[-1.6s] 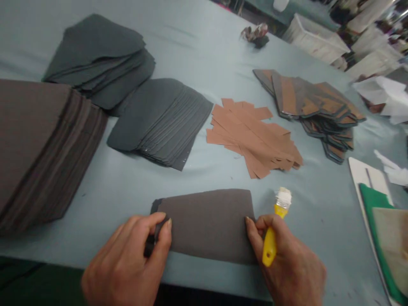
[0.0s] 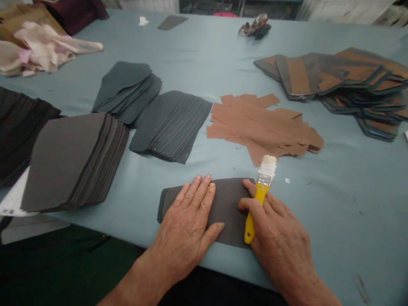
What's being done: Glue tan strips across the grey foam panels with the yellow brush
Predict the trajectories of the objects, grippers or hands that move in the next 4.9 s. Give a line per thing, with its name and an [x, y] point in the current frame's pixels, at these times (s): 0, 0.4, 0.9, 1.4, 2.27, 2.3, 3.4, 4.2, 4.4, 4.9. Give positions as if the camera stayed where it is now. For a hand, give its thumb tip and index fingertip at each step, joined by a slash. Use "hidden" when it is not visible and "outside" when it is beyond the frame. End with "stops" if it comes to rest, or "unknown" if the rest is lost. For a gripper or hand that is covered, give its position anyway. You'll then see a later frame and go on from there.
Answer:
yellow-handled glue brush: [259, 198] [262, 199] [240, 198] [256, 193] [258, 192] [256, 193] [260, 190] [263, 190] [264, 191] [245, 193]
left hand: [222, 222]/[216, 186] [215, 220]/[203, 184] [212, 214]/[204, 184] [209, 214]/[203, 184] [210, 211]/[202, 183] [210, 211]/[201, 182] [211, 211]/[201, 181] [205, 220]/[196, 185] [205, 219]/[195, 185] [206, 217]/[196, 184]
right hand: [259, 211]/[244, 212] [258, 212]/[243, 210] [229, 207]/[223, 211] [237, 204]/[237, 201] [243, 202]/[238, 199] [242, 203]/[235, 200] [247, 199]/[242, 196] [247, 201]/[243, 197] [248, 201]/[243, 196] [222, 214]/[225, 201]

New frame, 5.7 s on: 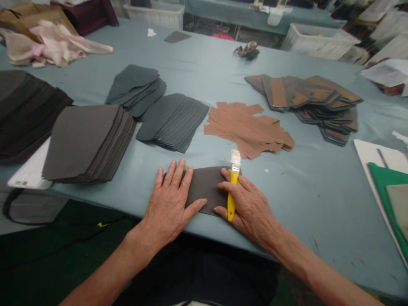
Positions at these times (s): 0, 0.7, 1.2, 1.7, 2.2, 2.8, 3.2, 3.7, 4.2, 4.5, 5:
yellow-handled glue brush: [233, 184] [234, 185] [235, 185] [234, 185] [233, 185] [220, 183] [201, 179] [237, 178] [245, 182] stops
left hand: [203, 199]/[193, 168] [189, 198]/[181, 170] [170, 192]/[166, 169] [222, 204]/[214, 175] [201, 196]/[192, 167] [186, 187]/[183, 166] [183, 187]/[184, 166] [185, 187]/[184, 166] [184, 187]/[183, 166] [194, 188]/[186, 164] [235, 203]/[227, 174]
right hand: [214, 206]/[219, 189] [219, 201]/[219, 190] [219, 201]/[220, 190] [218, 203]/[219, 190] [219, 200]/[219, 190] [204, 202]/[205, 190] [187, 204]/[186, 189] [216, 203]/[221, 183] [225, 204]/[230, 184] [226, 202]/[230, 184] [229, 200]/[229, 185]

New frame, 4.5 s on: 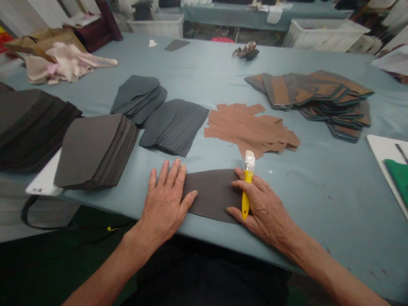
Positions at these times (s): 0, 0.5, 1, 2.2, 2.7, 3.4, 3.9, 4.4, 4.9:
yellow-handled glue brush: [247, 184] [249, 185] [249, 185] [248, 185] [250, 185] [252, 187] [248, 191] [248, 191] [265, 188]
grey foam panel with brown leather face: [208, 194] [208, 194] [208, 194] [208, 194] [208, 194] [203, 204] [200, 212] [203, 214] [205, 213]
left hand: [196, 191]/[188, 167] [238, 206]/[230, 177] [195, 197]/[186, 171] [148, 228]/[133, 200] [182, 198]/[175, 174] [185, 231]/[172, 199] [163, 232]/[176, 217] [173, 230]/[190, 222] [168, 231]/[188, 221]
right hand: [229, 206]/[232, 187] [232, 203]/[232, 188] [232, 204]/[233, 188] [232, 204]/[234, 188] [231, 204]/[234, 188] [233, 206]/[235, 191] [233, 209]/[232, 197] [234, 206]/[232, 197] [244, 200]/[245, 191]

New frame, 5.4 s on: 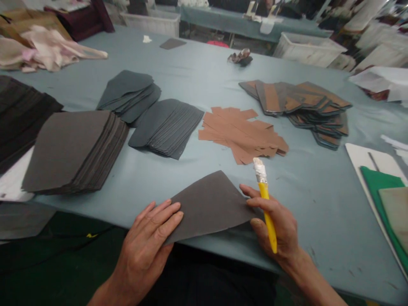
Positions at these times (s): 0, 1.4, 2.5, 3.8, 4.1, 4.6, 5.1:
grey foam panel with brown leather face: [204, 209] [203, 198] [202, 200] hidden [182, 218] [185, 215] [178, 207]
left hand: [166, 230]/[182, 217] [174, 219]/[185, 205] [173, 220]/[186, 207] unknown
right hand: [250, 217]/[246, 204] [246, 203]/[245, 198] [245, 201]/[244, 198] [251, 200]/[250, 199] [250, 200]/[250, 198] stops

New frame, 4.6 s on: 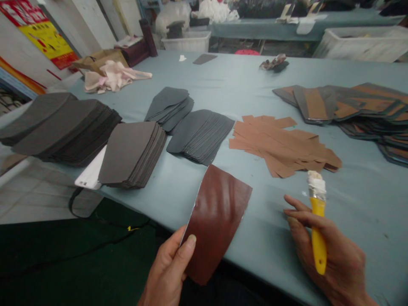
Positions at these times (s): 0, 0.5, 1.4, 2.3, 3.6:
yellow-handled glue brush: [318, 220] [318, 219] [320, 219] [330, 218] [295, 216]
grey foam panel with brown leather face: [215, 221] [210, 212] [217, 201] [239, 191] [225, 220]
left hand: [192, 233]/[196, 217] [192, 225]/[196, 209] [202, 203]/[207, 194] [211, 233]/[228, 212] [190, 251]/[180, 224]
right hand: [290, 218]/[290, 215] [289, 216]/[289, 215] [292, 215]/[293, 215] [299, 213]/[298, 210] [273, 218]/[274, 218]

